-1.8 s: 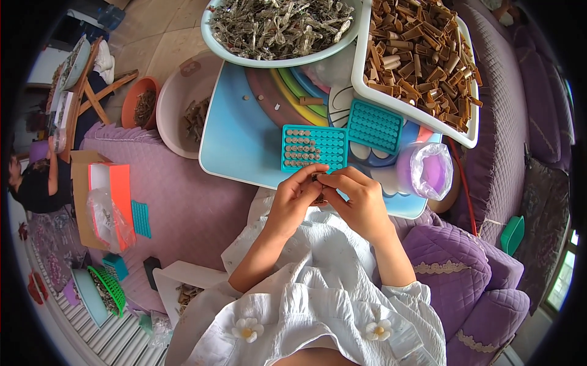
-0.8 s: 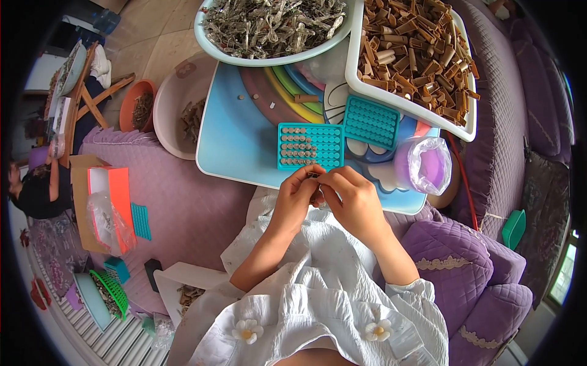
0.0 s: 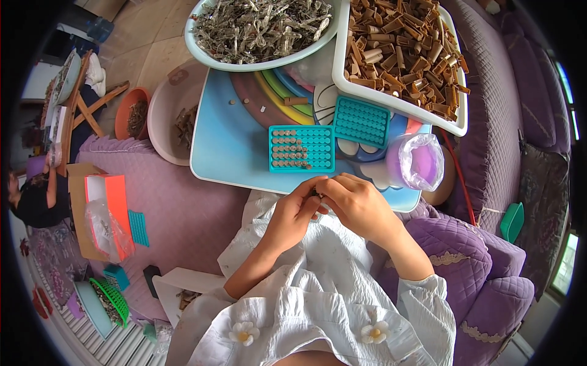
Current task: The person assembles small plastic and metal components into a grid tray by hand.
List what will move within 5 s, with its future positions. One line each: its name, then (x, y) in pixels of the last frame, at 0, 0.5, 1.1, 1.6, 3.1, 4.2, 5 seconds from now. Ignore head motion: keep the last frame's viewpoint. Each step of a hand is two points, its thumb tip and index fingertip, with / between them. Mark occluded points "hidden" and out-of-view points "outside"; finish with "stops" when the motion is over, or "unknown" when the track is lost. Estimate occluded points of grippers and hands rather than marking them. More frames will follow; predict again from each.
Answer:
brown plastic casing half: (318, 199) (325, 199) (316, 188) (280, 187) (284, 168) (293, 211) hidden
brown plastic casing cover: hidden hidden hidden (441, 54) (315, 151) (295, 207) hidden
left hand: (316, 197)/(324, 182) (325, 204)/(336, 193) (320, 189)/(326, 177) (280, 181)/(285, 166) (275, 173)/(269, 143) (298, 226)/(307, 191) (267, 176)/(287, 175)
right hand: (331, 200)/(330, 194) (336, 199)/(321, 175) (324, 193)/(324, 163) (433, 54)/(443, 52) (320, 162)/(322, 138) (288, 225)/(299, 201) (425, 160)/(421, 159)

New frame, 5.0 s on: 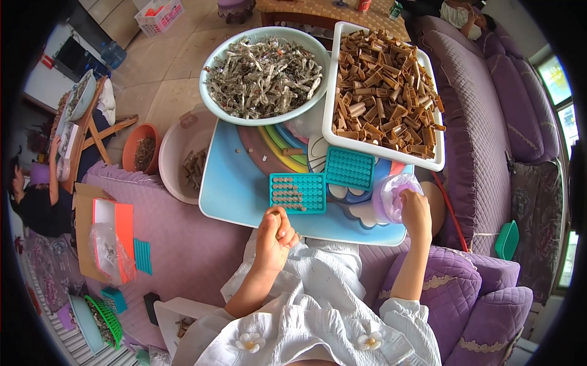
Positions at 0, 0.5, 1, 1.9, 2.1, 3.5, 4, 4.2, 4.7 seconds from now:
left hand: (268, 214)/(285, 214) (267, 214)/(288, 219) (261, 214)/(276, 218) (267, 219)/(282, 224) (275, 219)/(289, 225) (304, 220)/(321, 217) (308, 220)/(324, 218) (312, 222)/(326, 219) (316, 222)/(324, 226)
right hand: (406, 197)/(403, 196) (396, 198)/(392, 198) (410, 191)/(409, 190) (426, 191)/(427, 196) (430, 190)/(430, 194) (329, 229)/(324, 223) (332, 236)/(326, 224) (331, 234)/(326, 227) (327, 236)/(319, 226)

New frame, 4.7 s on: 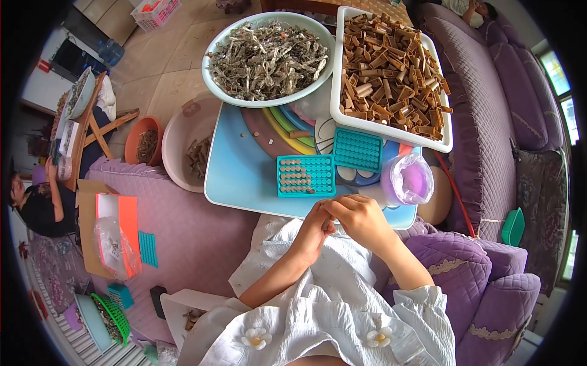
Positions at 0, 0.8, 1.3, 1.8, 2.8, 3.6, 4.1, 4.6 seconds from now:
brown plastic casing half: hidden hidden hidden (349, 85) (392, 97) (391, 102) (386, 104) (406, 123)
left hand: (326, 204)/(334, 208) (178, 148)/(180, 148) (186, 128)/(186, 129) (207, 62)/(209, 59) outside (225, 28)/(222, 27) (247, 20)/(243, 19) (259, 0)/outside
right hand: (338, 218)/(330, 208) (368, 102)/(366, 97) (362, 84)/(359, 82) (354, 91)/(353, 82) (389, 90)/(394, 91) (386, 97)/(391, 97) (381, 100)/(386, 98) (397, 118)/(402, 117)

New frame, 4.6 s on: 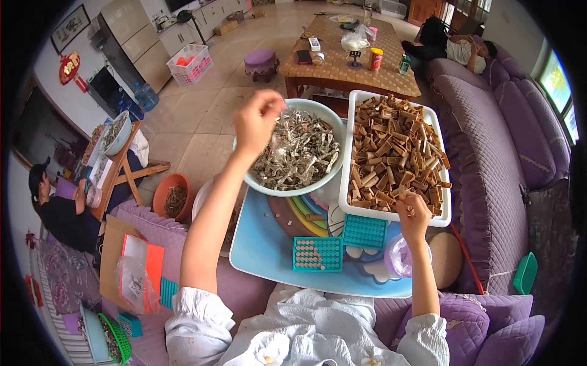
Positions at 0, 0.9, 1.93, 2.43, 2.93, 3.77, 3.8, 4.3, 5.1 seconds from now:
brown plastic casing half: (406, 207) (434, 231) hidden hidden hidden hidden hidden hidden hidden
clear wired insert with metal contacts: hidden hidden (266, 128) (265, 79) (292, 101) (334, 208) (335, 208) (333, 230) (330, 240)
left hand: (282, 103)/(279, 98) (257, 142)/(259, 132) (269, 132)/(269, 127) (276, 91)/(274, 87) (290, 109)/(287, 103) (326, 218)/(335, 208) (326, 220)/(335, 209) (320, 230)/(321, 225) (317, 243)/(315, 239)
right hand: (399, 203)/(403, 202) (430, 234)/(431, 231) (430, 232)/(443, 218) (396, 223)/(394, 223) (403, 227)/(402, 226) (343, 246)/(344, 225) (338, 247)/(338, 229) (348, 267)/(348, 265) (334, 260)/(335, 258)

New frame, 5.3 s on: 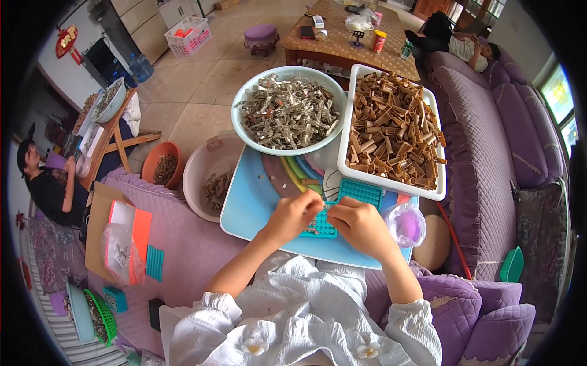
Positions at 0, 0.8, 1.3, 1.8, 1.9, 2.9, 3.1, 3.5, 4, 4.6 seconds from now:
brown plastic casing half: hidden (340, 223) (336, 224) (366, 245) (362, 237) (333, 229) (334, 230) (336, 234) (339, 241) (325, 241)
clear wired insert with metal contacts: (327, 205) (329, 213) (328, 218) (319, 253) (312, 252) (331, 237) (332, 235) (334, 238) (338, 243) (325, 275)
left hand: (320, 206)/(317, 201) (323, 217)/(318, 202) (328, 221)/(328, 208) (307, 228)/(311, 215) (311, 231)/(315, 216) (327, 238)/(324, 228) (326, 238)/(322, 231) (329, 241)/(324, 236) (339, 245)/(335, 232) (327, 249)/(329, 228)
right hand: (334, 220)/(334, 217) (337, 206)/(326, 209) (342, 207)/(329, 208) (387, 224)/(365, 219) (384, 219)/(359, 214) (359, 217)/(330, 203) (360, 218)/(331, 203) (361, 223)/(328, 209) (367, 227)/(327, 204) (335, 242)/(328, 224)

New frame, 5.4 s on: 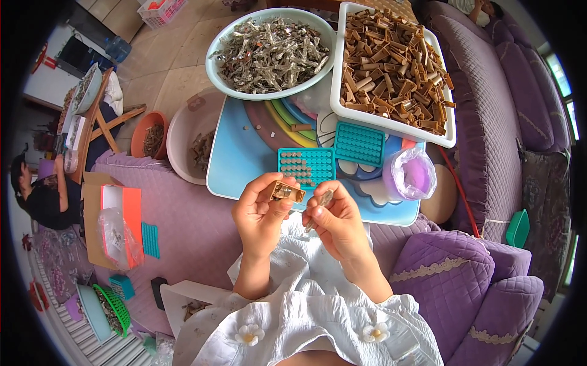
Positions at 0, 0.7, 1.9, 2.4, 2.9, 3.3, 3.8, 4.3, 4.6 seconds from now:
brown plastic casing half: (287, 193) (293, 199) (297, 204) (275, 190) (268, 190) (277, 200) (268, 198) (268, 200) (275, 202)
clear wired insert with metal contacts: (320, 207) (334, 196) (300, 202) (275, 190) (270, 191) (275, 194) (275, 194) (276, 197) (282, 200)
left hand: (288, 200)/(275, 174) (289, 209)/(281, 180) (307, 211)/(300, 191) (276, 190)/(271, 176) (264, 188)/(265, 173) (273, 199)/(279, 180) (266, 194)/(271, 181) (267, 195)/(271, 183) (275, 198)/(278, 183)
right hand: (319, 208)/(320, 193) (330, 202)/(339, 190) (302, 204)/(303, 185) (305, 185)/(304, 182) (313, 169)/(313, 162) (288, 191)/(285, 185) (325, 181)/(326, 170) (318, 186)/(319, 181) (306, 196)/(308, 191)

